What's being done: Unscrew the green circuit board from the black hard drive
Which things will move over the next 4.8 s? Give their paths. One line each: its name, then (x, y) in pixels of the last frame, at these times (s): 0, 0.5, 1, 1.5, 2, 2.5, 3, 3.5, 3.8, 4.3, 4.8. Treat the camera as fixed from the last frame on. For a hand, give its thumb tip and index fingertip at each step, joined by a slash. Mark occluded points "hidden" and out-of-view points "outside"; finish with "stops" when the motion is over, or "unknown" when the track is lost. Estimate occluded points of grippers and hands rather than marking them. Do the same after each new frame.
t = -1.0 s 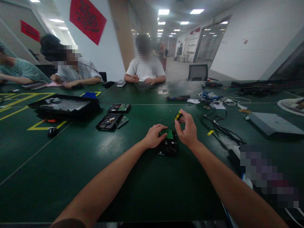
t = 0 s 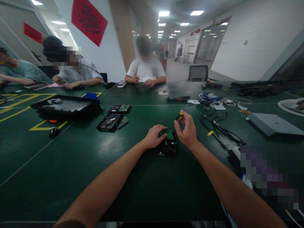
left hand: (167, 135)/(169, 128) (167, 135)/(168, 125) (166, 135)/(168, 126) (166, 135)/(167, 133) stops

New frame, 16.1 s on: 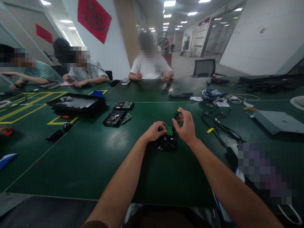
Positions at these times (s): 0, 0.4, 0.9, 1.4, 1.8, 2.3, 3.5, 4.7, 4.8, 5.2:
right hand: (175, 120)/(180, 107) (175, 120)/(180, 107) (175, 120)/(179, 107) (175, 120)/(180, 108) (175, 120)/(180, 107) (176, 120)/(180, 107) (177, 118)/(180, 107) (173, 112)/(171, 112) (173, 113)/(171, 113) (175, 114)/(173, 114)

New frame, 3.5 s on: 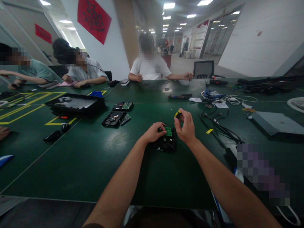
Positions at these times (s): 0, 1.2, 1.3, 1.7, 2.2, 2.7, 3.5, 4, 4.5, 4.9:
yellow and black screwdriver: (178, 115) (171, 118) stops
right hand: (177, 119)/(180, 108) (173, 113)/(170, 113) (172, 114)/(170, 114) (174, 115)/(172, 115) (172, 112)/(173, 114) (172, 113)/(168, 115) (170, 112)/(170, 115) (171, 112)/(168, 114) (169, 113)/(169, 117) (170, 114)/(171, 117)

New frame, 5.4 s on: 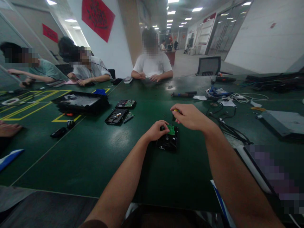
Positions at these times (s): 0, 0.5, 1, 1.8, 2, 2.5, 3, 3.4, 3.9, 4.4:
right hand: (173, 112)/(170, 113) (175, 110)/(171, 112) (171, 111)/(172, 116) (173, 111)/(170, 114) (172, 111)/(173, 114) (174, 108)/(171, 112) (176, 107)/(172, 110) (175, 109)/(176, 110) (175, 110)/(175, 111) (174, 109)/(172, 110)

